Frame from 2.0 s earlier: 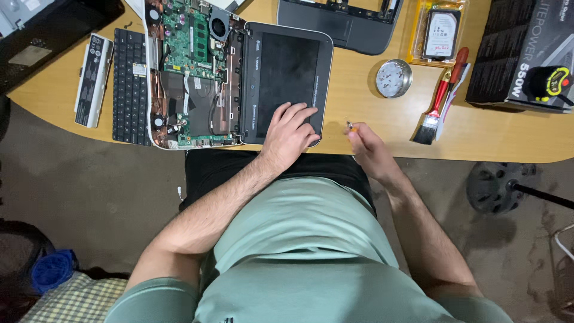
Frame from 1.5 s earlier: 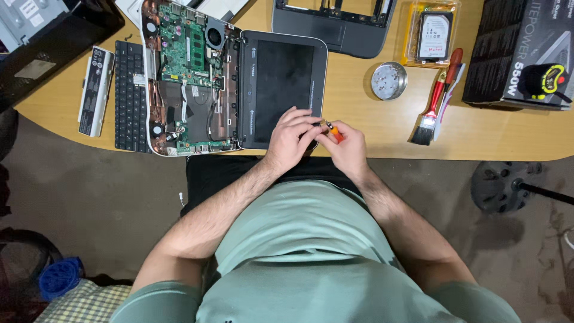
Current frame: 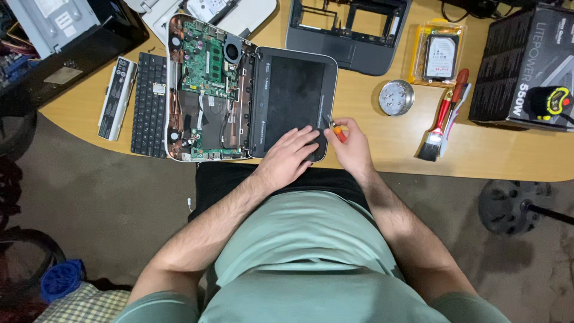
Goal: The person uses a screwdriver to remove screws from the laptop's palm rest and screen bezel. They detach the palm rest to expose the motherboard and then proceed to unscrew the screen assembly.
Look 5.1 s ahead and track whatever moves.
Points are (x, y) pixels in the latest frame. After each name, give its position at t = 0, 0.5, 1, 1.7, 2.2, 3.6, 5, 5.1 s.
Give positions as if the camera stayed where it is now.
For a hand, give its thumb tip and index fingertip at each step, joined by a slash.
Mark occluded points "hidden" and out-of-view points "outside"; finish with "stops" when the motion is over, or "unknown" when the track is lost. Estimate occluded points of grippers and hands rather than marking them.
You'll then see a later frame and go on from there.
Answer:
open laptop with exposed motherboard: (248, 100) (243, 98) (232, 96) stops
orange-handled screwdriver: (337, 131) (345, 87) (337, 110) (340, 124) (335, 125) (323, 123) (327, 124) (328, 124)
left hand: (312, 162)/(319, 144) (301, 173)/(300, 164) (308, 144)/(316, 121) (303, 148)/(310, 132) stops
right hand: (327, 130)/(334, 124) (326, 95)/(336, 84) (313, 119)/(330, 111) (334, 125)/(336, 120) (331, 127)/(330, 121) (326, 127)/(319, 112) (321, 130)/(323, 109) (325, 123)/(325, 115)

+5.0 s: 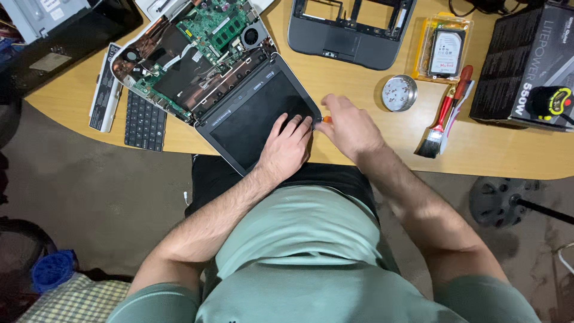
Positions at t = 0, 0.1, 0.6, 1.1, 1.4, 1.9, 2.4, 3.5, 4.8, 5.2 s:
orange-handled screwdriver: (328, 119) (329, 119) (334, 120) (331, 120) (329, 120) (328, 119) (328, 118) (338, 121) (332, 131) (325, 133)
left hand: (307, 145)/(311, 129) (307, 144)/(311, 129) (307, 139)/(310, 128) (306, 138)/(310, 128) (307, 138)/(310, 128) (307, 139)/(310, 129) (307, 140)/(309, 128) (305, 142)/(310, 128) (319, 128)/(312, 127) (314, 128)/(310, 132)
right hand: (322, 125)/(324, 104) (326, 118)/(326, 110) (334, 125)/(329, 113) (332, 127)/(325, 115) (332, 126)/(323, 114) (327, 115)/(330, 108) (327, 122)/(319, 105) (334, 127)/(333, 113) (316, 132)/(317, 124) (315, 132)/(315, 128)

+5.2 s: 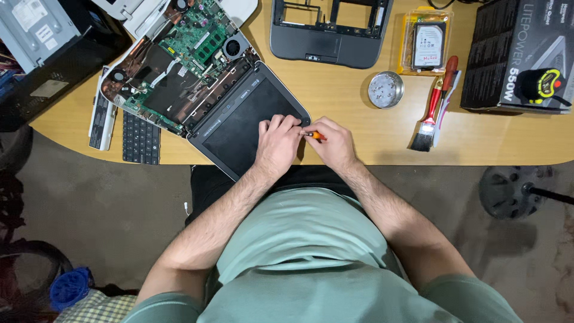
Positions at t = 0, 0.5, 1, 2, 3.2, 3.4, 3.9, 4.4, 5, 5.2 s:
open laptop with exposed motherboard: (216, 94) (215, 95) (216, 96) (231, 100) (283, 94) stops
orange-handled screwdriver: (315, 135) (382, 111) (345, 122) (311, 126) (261, 113) (257, 113) (255, 113) hidden hidden hidden
left hand: (303, 131)/(301, 135) (301, 145)/(302, 128) (294, 160)/(296, 144) (206, 144)/(191, 130) (245, 122)/(231, 101) (246, 122)/(232, 100) (245, 122)/(231, 100) (241, 120)/(232, 101) (238, 122)/(230, 102) (232, 121)/(231, 100)
right hand: (305, 135)/(304, 130) (373, 111)/(374, 105) (335, 122)/(335, 112) (300, 136)/(311, 114) (258, 118)/(254, 110) (254, 118)/(250, 109) (251, 118)/(247, 109) (237, 118)/(242, 115) (225, 122)/(237, 111) (233, 116)/(228, 106)

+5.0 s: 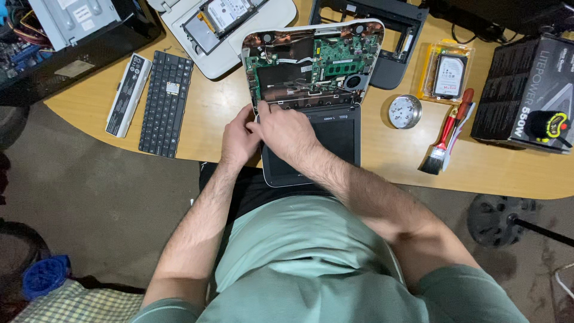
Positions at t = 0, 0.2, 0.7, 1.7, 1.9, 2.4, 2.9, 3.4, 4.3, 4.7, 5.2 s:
orange-handled screwdriver: hidden hidden hidden hidden hidden hidden hidden (276, 119) (290, 119) stops
right hand: (253, 124)/(265, 114) (261, 119)/(258, 109) (264, 118)/(259, 110) (268, 122)/(253, 108) (269, 117)/(259, 103) (271, 118)/(263, 108) (273, 120)/(269, 109) (279, 120)/(273, 111) (286, 123)/(285, 114) (285, 124)/(283, 115) (290, 123)/(289, 110)

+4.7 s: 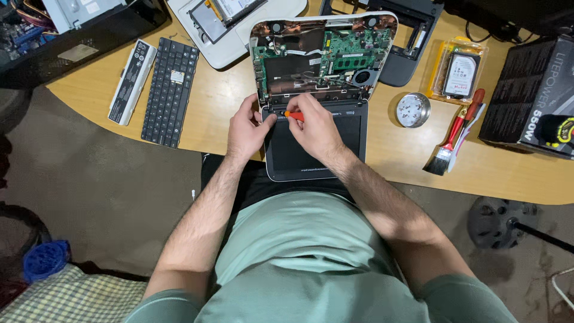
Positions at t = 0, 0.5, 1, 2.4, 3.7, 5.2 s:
open laptop with exposed motherboard: (317, 96) (317, 95) (315, 97) (313, 96) (286, 91) (290, 131)
orange-handled screwdriver: (294, 115) (298, 113) (313, 123) (428, 121) (380, 113) (361, 74)
left hand: (275, 118)/(260, 96) (275, 120)/(260, 102) (284, 119)/(282, 118) (258, 124)/(254, 120) (218, 93)/(223, 90) (257, 150)/(231, 117)
right hand: (291, 118)/(289, 109) (296, 117)/(296, 104) (307, 122)/(311, 120) (416, 114)/(420, 115) (358, 128)/(369, 121) (341, 93)/(358, 85)

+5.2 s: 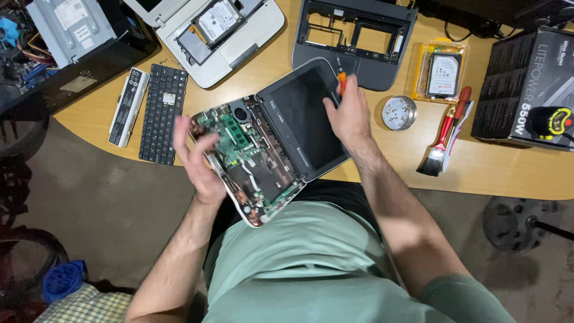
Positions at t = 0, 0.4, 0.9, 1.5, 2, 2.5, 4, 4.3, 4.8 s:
open laptop with exposed motherboard: (276, 142) (273, 138) (289, 148) (296, 176) (300, 178) (296, 172) (300, 165) (297, 170) (290, 172)
orange-handled screwdriver: (342, 82) (358, 95) (344, 68) (320, 104) (323, 106) (329, 103) (381, 107) (377, 111) (353, 83)
left hand: (240, 162)/(215, 133) (235, 204)/(231, 186) (291, 221)/(277, 218) (335, 247)/(315, 230) (250, 163)/(250, 170) (245, 175)/(243, 168) (333, 106)/(341, 87) (330, 100)/(337, 87) (315, 99)/(320, 88)
right hand: (324, 101)/(340, 93) (340, 114)/(353, 107) (328, 94)/(344, 81) (304, 132)/(315, 98) (306, 132)/(323, 113) (310, 121)/(328, 109) (375, 106)/(380, 101) (379, 107)/(374, 108) (343, 83)/(352, 77)

